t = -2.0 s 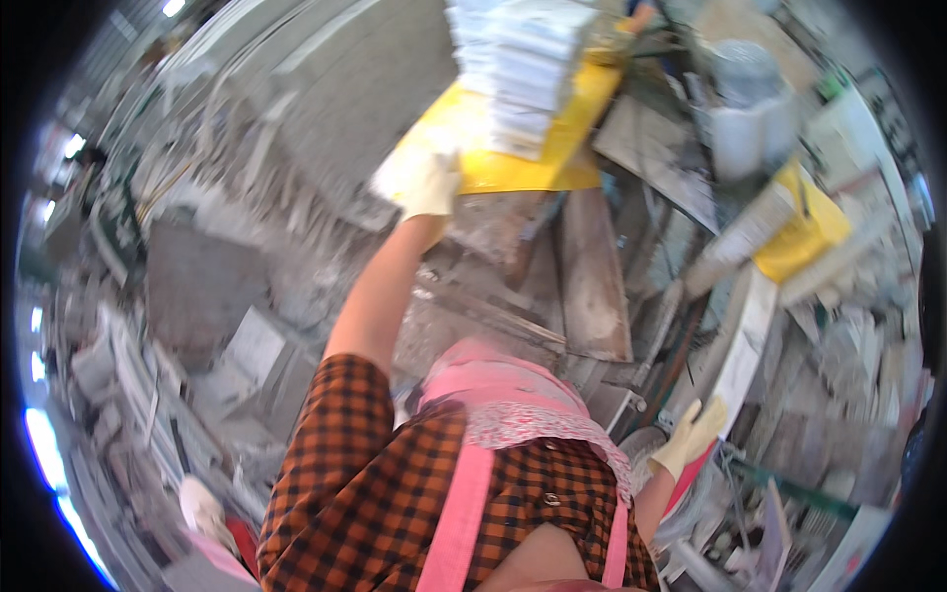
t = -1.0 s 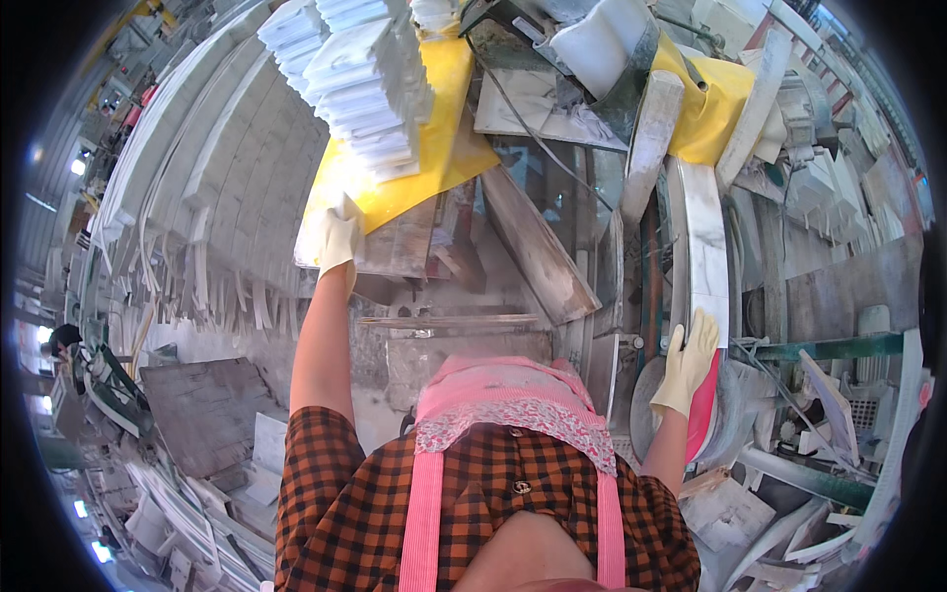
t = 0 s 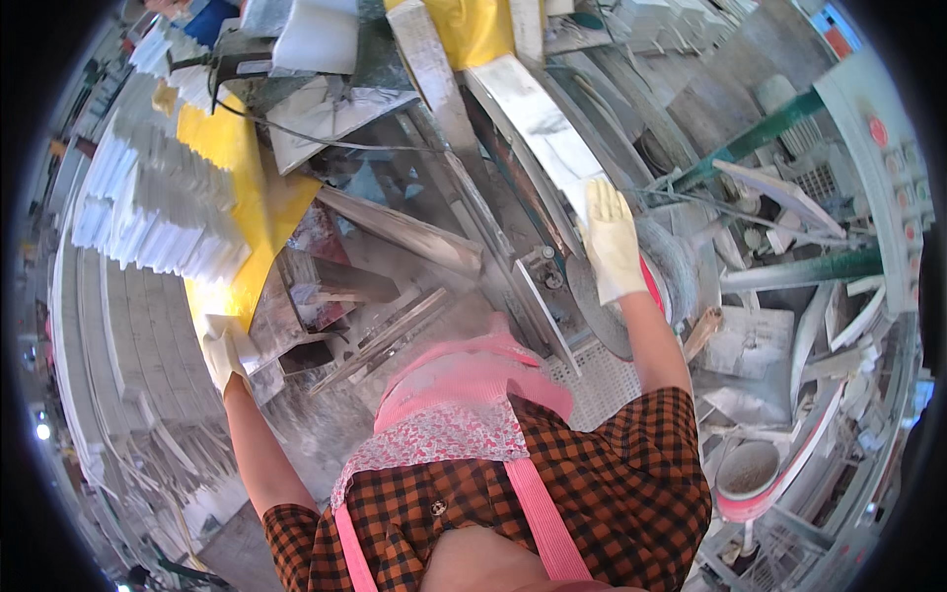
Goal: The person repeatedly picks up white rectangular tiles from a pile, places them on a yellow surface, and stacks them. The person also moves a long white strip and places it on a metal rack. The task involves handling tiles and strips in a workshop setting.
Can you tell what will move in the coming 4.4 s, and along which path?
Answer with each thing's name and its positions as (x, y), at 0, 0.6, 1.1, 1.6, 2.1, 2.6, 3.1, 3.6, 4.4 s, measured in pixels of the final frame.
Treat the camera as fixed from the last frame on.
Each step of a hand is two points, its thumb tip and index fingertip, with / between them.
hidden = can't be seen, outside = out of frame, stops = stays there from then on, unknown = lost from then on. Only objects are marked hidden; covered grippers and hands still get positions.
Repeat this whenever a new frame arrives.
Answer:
white square marble tile: (595, 203) (565, 142) (367, 207) (240, 306) hidden hidden hidden hidden hidden
white square marble tile: hidden hidden hidden hidden (539, 140) (582, 153) (587, 170) (587, 173) (592, 184)
left hand: (225, 328)/(218, 326) (237, 322)/(225, 325) (234, 315)/(239, 321) (232, 306)/(238, 312) (243, 315)/(236, 324) (237, 320)/(230, 326) (233, 322)/(224, 336) (235, 335)/(220, 347) (237, 343)/(217, 362)
right hand: (581, 220)/(591, 180) (577, 168)/(565, 134) (360, 202)/(363, 196) (237, 312)/(241, 311) (482, 140)/(480, 128) (553, 152)/(561, 129) (556, 161)/(565, 140) (563, 166)/(575, 152) (573, 175)/(583, 164)

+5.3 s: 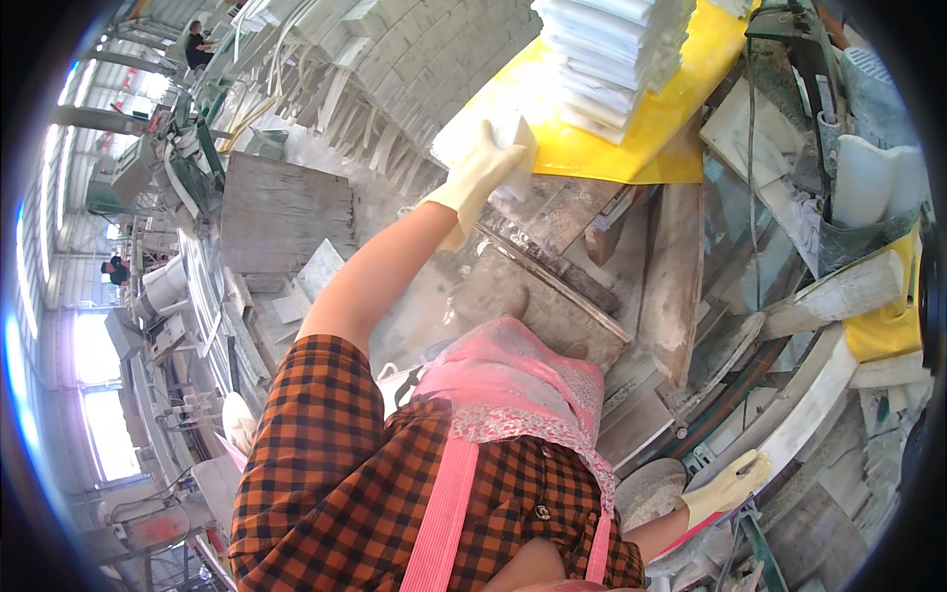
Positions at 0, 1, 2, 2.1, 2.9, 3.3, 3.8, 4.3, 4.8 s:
stack of white square tiles: (500, 154) (505, 149) (499, 130) (499, 129) (504, 149) (522, 146) (510, 139) (505, 128) (507, 131)
white square marble tile: (747, 472) (746, 477) (752, 474) (754, 474) (815, 401) (567, 149) hidden hidden hidden
left hand: (521, 151)/(493, 131) (531, 147)/(518, 136) (511, 123)/(497, 109) (510, 124)/(495, 110) (532, 154)/(506, 130) (547, 141)/(525, 136) (545, 142)/(521, 129) (520, 132)/(484, 107) (524, 129)/(494, 109)
right hand: (753, 453)/(764, 456) (741, 464)/(758, 454) (738, 461)/(772, 461) (741, 461)/(774, 461) (793, 392)/(800, 395) (546, 150)/(559, 148) (622, 238)/(634, 213) (818, 365)/(833, 369) (771, 400)/(802, 404)

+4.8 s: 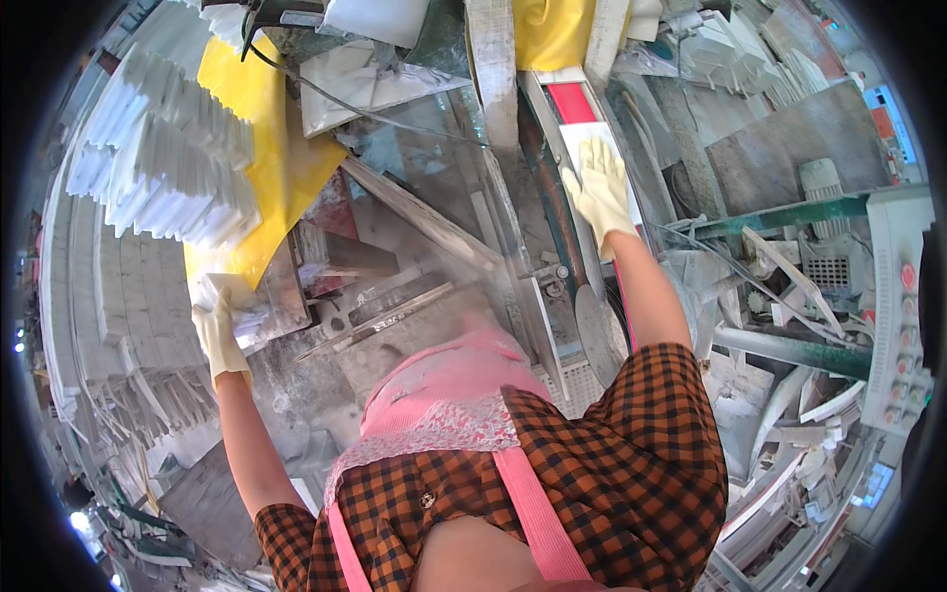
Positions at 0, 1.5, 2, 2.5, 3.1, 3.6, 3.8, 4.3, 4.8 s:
stack of white square tiles: (222, 296) (225, 299) (233, 295) (223, 301) (243, 298) (237, 292) (235, 291) (234, 304) (242, 303)
white square marble tile: (592, 152) (595, 165) (235, 289) (218, 314) hidden hidden hidden hidden hidden
left hand: (223, 284)/(206, 293) (233, 274)/(216, 285) (234, 270)/(215, 282) (222, 267)/(221, 267) (258, 270)/(241, 289) (263, 276)/(244, 291) (265, 278)/(246, 292) (219, 341)/(220, 325) (220, 325)/(226, 325)
right hand: (565, 173)/(588, 141) (602, 177)/(604, 146) (267, 246)/(268, 241) (245, 321)/(237, 268) (272, 314)/(258, 281) (213, 283)/(212, 278) (215, 281)/(214, 280) stops

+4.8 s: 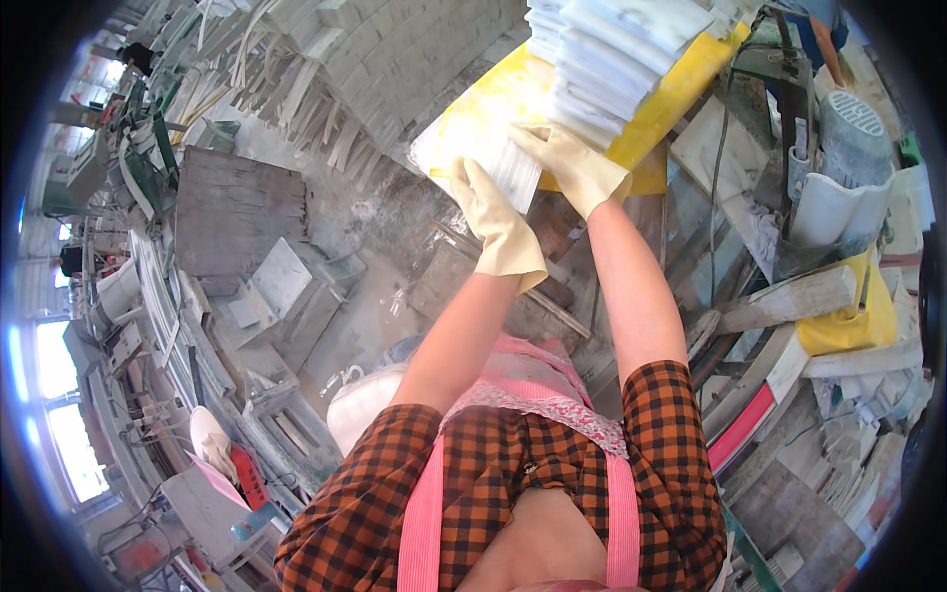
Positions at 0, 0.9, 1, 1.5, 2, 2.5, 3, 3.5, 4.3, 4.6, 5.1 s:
stack of white square tiles: (500, 172) (507, 156) (504, 156) (484, 172) (470, 153) (342, 54) (331, 42) (329, 36) (330, 37) (328, 29) (336, 32)
left hand: (467, 161)/(459, 158) (538, 169)/(526, 142) (521, 177)/(504, 159) (479, 171)/(484, 167) (453, 148)/(470, 147) (326, 63)/(343, 68) (324, 48)/(337, 54) (322, 40)/(333, 46) (322, 38)/(331, 68) (315, 40)/(324, 62) (316, 47)/(314, 53)
right hand: (510, 133)/(504, 132) (490, 143)/(494, 134) (509, 144)/(503, 132) (550, 115)/(548, 102) (485, 182)/(517, 165) (365, 43)/(382, 42) (369, 59)/(372, 64) (382, 75)/(383, 83) (351, 44)/(369, 47) (333, 13)/(357, 21) (342, 14)/(355, 21)

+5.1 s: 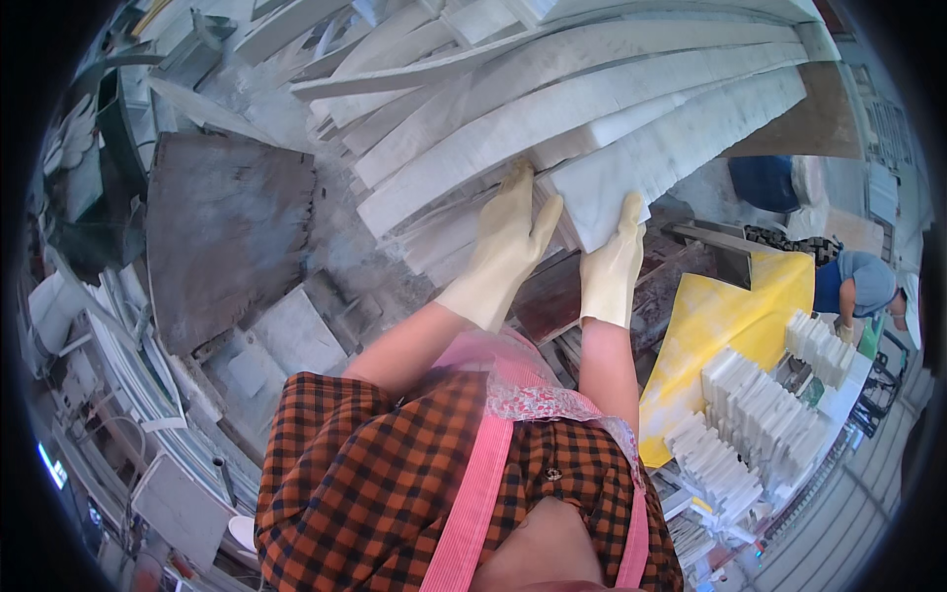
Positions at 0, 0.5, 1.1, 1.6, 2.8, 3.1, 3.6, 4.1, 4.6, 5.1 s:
stack of white square tiles: (596, 200) (593, 201) (594, 199) (590, 196) (591, 201) (588, 195) (589, 197) (586, 200) (585, 196) (572, 191)
left hand: (553, 199)/(521, 165) (560, 196)/(529, 210) (562, 192)/(532, 206) (560, 197)/(528, 196) (571, 228)/(509, 188) (590, 232)/(517, 193) (557, 213)/(529, 169) (557, 214)/(532, 169) (554, 218)/(528, 168) (517, 223)/(513, 213)
right hand: (634, 195)/(618, 183) (579, 213)/(616, 184) (638, 197)/(619, 189) (631, 193)/(623, 187) (632, 192)/(629, 187) (633, 199)/(628, 192) (623, 193)/(631, 190) (632, 199)/(630, 192) (624, 199)/(630, 192) (606, 249)/(584, 241)

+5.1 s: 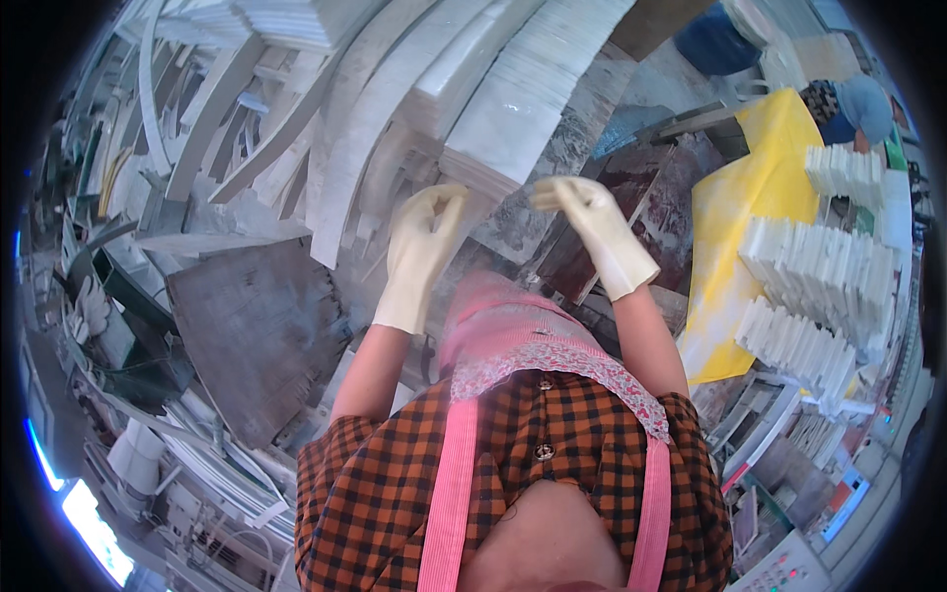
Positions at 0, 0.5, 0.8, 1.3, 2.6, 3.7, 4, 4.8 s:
stack of white square tiles: (493, 147) (486, 142) (488, 146) (492, 139) (498, 136) (498, 137) (499, 140) (604, 259)
white square marble tile: hidden hidden hidden (496, 131) (584, 179) (548, 183) (562, 184) (691, 384)
left hand: (458, 201)/(457, 195) (470, 182)/(467, 190) (476, 179)/(473, 187) (469, 159)/(479, 172) (474, 159)/(487, 171) (472, 156)/(486, 174) (466, 161)/(482, 174) (685, 388)/(682, 375)
right hand: (554, 180)/(538, 184) (491, 205)/(500, 212) (526, 165)/(538, 172) (493, 169)/(500, 84) (583, 219)/(596, 138) (557, 182)/(534, 178) (580, 185)/(556, 177) (703, 397)/(719, 358)

